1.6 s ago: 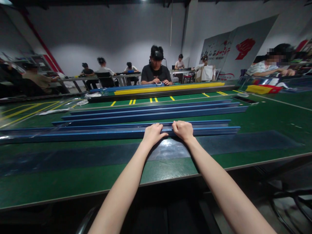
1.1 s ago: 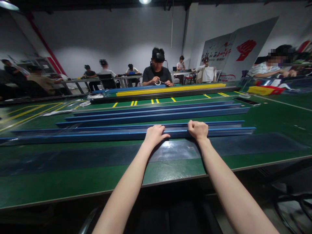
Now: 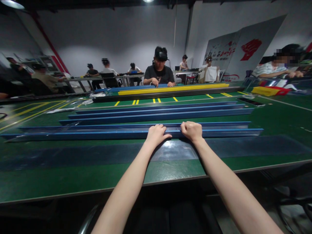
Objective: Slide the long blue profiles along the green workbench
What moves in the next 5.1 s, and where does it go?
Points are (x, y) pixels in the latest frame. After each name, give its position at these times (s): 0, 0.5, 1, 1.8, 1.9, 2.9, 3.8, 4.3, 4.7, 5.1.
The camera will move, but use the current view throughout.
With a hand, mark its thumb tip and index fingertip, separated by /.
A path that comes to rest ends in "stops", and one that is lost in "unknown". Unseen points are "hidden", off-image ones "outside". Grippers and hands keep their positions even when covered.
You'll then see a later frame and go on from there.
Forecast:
long blue channel profile: (136, 132) (141, 132) (143, 132) (142, 132) (142, 132) (143, 132) (143, 132) (151, 132) stops
right hand: (183, 123)/(184, 129) (192, 122)/(193, 127) (192, 122)/(193, 128) (192, 122)/(193, 128) (192, 122)/(193, 128) (191, 122)/(193, 129) (181, 123)/(182, 130) (193, 121)/(193, 128) (194, 120)/(194, 127) (179, 124)/(181, 129)

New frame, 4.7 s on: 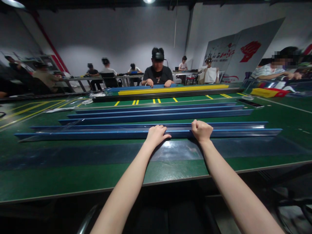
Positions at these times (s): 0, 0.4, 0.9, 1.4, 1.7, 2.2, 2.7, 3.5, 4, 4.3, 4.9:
long blue channel profile: (151, 132) (152, 132) (155, 132) (161, 132) stops
right hand: (194, 121)/(194, 128) (179, 124)/(180, 130) (184, 123)/(186, 129) (195, 122)/(196, 129) (191, 122)/(192, 130) (186, 123)/(187, 129) stops

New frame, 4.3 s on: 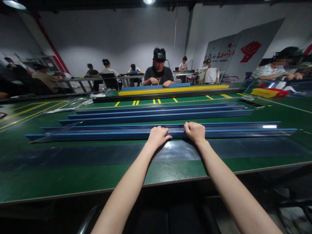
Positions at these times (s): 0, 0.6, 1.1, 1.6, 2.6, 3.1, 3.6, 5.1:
right hand: (186, 123)/(187, 130) (186, 123)/(188, 130) (186, 123)/(188, 130) (186, 123)/(187, 131) (186, 124)/(187, 130) (186, 124)/(187, 130) (185, 124)/(187, 131) (175, 129)/(176, 133)

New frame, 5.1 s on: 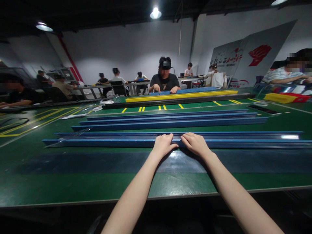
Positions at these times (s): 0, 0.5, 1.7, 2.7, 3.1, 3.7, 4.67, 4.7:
long blue channel profile: (173, 140) (174, 140) (183, 138) (182, 139) (183, 139) (187, 138) stops
right hand: (181, 138)/(182, 141) (181, 142)/(183, 144) (194, 138)/(196, 140) (181, 140)/(186, 140) (184, 140)/(188, 140) (189, 140)/(193, 140) (183, 141)/(185, 139) (183, 141)/(185, 139)

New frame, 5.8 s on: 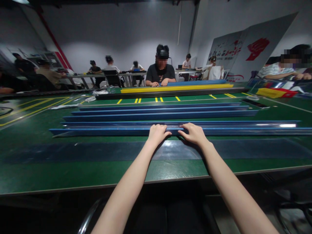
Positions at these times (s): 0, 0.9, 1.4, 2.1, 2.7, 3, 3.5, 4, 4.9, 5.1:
long blue channel profile: (182, 129) (183, 129) (183, 129) (183, 129) (185, 129) (189, 129) (194, 129) stops
right hand: (179, 132)/(180, 128) (180, 131)/(183, 131) (180, 131)/(183, 131) (177, 131)/(180, 131) (176, 129)/(178, 130) (181, 129)/(183, 130) (186, 129)/(188, 130) (179, 131)/(183, 130) stops

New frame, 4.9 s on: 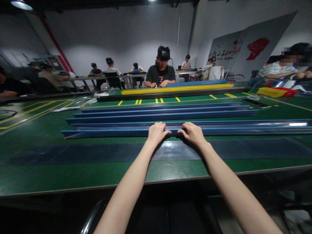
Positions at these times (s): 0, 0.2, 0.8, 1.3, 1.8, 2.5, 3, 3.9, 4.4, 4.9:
long blue channel profile: (194, 129) (193, 129) (194, 129) (194, 129) (195, 130) (206, 129) (206, 129) (206, 129) stops
right hand: (178, 130)/(182, 131) (178, 130)/(182, 130) (178, 130)/(181, 131) (178, 131)/(181, 131) (176, 131)/(179, 131) (189, 130)/(191, 131) (187, 130)/(190, 131) (181, 130)/(185, 131) stops

